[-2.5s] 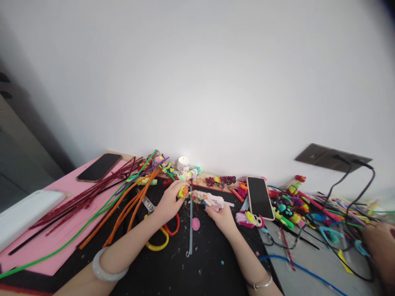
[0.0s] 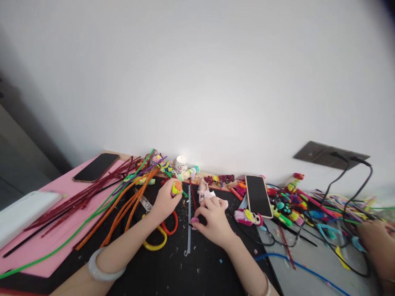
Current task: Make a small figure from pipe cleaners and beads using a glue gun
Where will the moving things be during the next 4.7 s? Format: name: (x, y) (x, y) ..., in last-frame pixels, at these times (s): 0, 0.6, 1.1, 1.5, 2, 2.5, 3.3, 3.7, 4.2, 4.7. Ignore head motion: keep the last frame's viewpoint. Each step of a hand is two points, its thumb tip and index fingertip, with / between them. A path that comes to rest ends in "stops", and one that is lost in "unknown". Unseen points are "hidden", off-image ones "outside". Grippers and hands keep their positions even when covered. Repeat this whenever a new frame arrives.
yellow, pink and orange pipe cleaner figure: (177, 188) (186, 202) (188, 211) (188, 211) (187, 209) (186, 212) (181, 200) (181, 203) (183, 206) (188, 210)
small pink disc: (194, 223) (207, 209) (203, 212) (201, 214) (200, 217) (197, 223) (210, 215) (209, 213) (207, 213) (200, 212)
left hand: (179, 192)/(181, 185) (198, 209)/(194, 206) (197, 218)/(197, 218) (194, 219)/(192, 219) (192, 221)/(192, 219) (194, 227)/(190, 223) (197, 208)/(189, 208) (190, 205)/(185, 209) (184, 211)/(190, 209) (191, 215)/(193, 212)
right hand: (193, 220)/(195, 218) (209, 198)/(209, 207) (203, 202)/(206, 208) (199, 205)/(202, 211) (199, 209)/(201, 217) (198, 213)/(199, 221) (212, 205)/(210, 213) (210, 205)/(208, 211) (208, 205)/(206, 211) (199, 212)/(201, 212)

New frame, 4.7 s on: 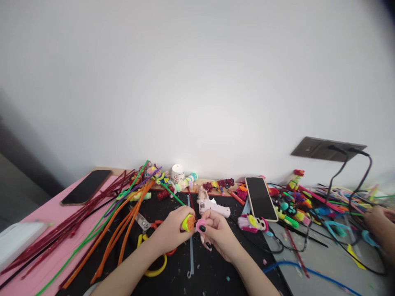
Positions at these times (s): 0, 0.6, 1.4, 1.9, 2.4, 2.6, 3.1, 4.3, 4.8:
yellow, pink and orange pipe cleaner figure: (188, 223) (190, 224) (190, 222) (187, 217) (187, 216) (184, 204) stops
small pink disc: (200, 225) (198, 223) (195, 221) (191, 212) (187, 203) (185, 200) stops
left hand: (192, 228)/(194, 224) (190, 231)/(194, 225) (191, 229)/(195, 222) (193, 222)/(193, 215) (195, 219)/(194, 210) (192, 209)/(189, 196) (191, 207)/(185, 201) (192, 208)/(189, 203) (191, 209)/(187, 200)
right hand: (199, 225)/(201, 225) (202, 223)/(202, 219) (199, 222)/(201, 218) (196, 238)/(190, 210) (196, 238)/(191, 209) (205, 226)/(204, 200) (211, 217)/(207, 197) (210, 215)/(205, 205) (210, 215)/(205, 206)

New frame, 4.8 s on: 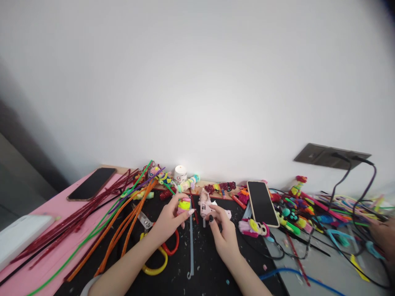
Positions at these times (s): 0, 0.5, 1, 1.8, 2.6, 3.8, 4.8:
yellow, pink and orange pipe cleaner figure: (184, 205) (183, 204) (187, 216) (187, 209) (201, 221) (208, 215) (224, 205)
small pink disc: (186, 200) (184, 198) (191, 208) (189, 202) hidden hidden hidden
dark red pipe cleaner: hidden hidden hidden hidden hidden (129, 174) (184, 194)
left hand: (192, 209)/(188, 201) (190, 202)/(187, 198) (196, 226)/(193, 209) (192, 216)/(192, 200) (199, 219)/(199, 202) (139, 177)/(143, 169) (173, 198)/(183, 198)
right hand: (211, 216)/(206, 208) (212, 216)/(206, 208) (202, 226)/(199, 233) (205, 220)/(206, 232) (202, 228)/(200, 211) (207, 223)/(207, 205) (223, 208)/(221, 201)

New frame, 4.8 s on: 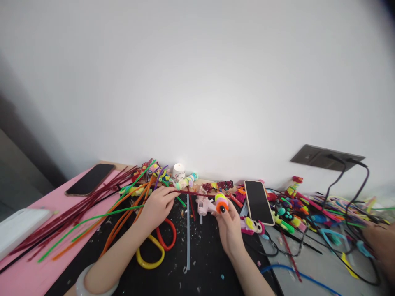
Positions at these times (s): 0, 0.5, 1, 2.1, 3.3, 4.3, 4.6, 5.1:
yellow, pink and orange pipe cleaner figure: (222, 203) (237, 197) (225, 200) (173, 191) (182, 201) stops
dark red pipe cleaner: (182, 192) (200, 195) (250, 246) (188, 252) stops
left hand: (171, 195)/(181, 195) (165, 194)/(172, 196) (170, 192)/(178, 190) (176, 188)/(169, 181) (188, 206)/(187, 195) stops
right hand: (220, 206)/(218, 199) (241, 198)/(232, 197) (229, 201)/(220, 200) (200, 222)/(194, 201) (201, 217)/(200, 211) stops

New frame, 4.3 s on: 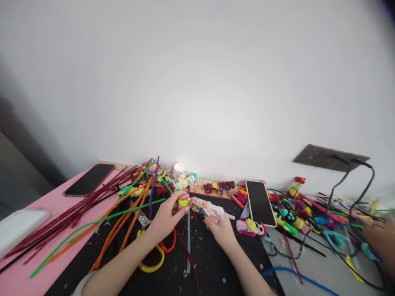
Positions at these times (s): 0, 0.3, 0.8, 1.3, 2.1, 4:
right hand: (202, 217)/(198, 211) (203, 218)/(199, 210) (202, 215)/(199, 210) (202, 213)/(201, 209) (204, 212)/(206, 217) (205, 216)/(203, 218)

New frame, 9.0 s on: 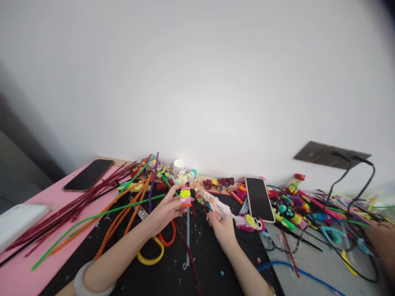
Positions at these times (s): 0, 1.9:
left hand: (189, 198)/(185, 187) (189, 203)/(173, 174)

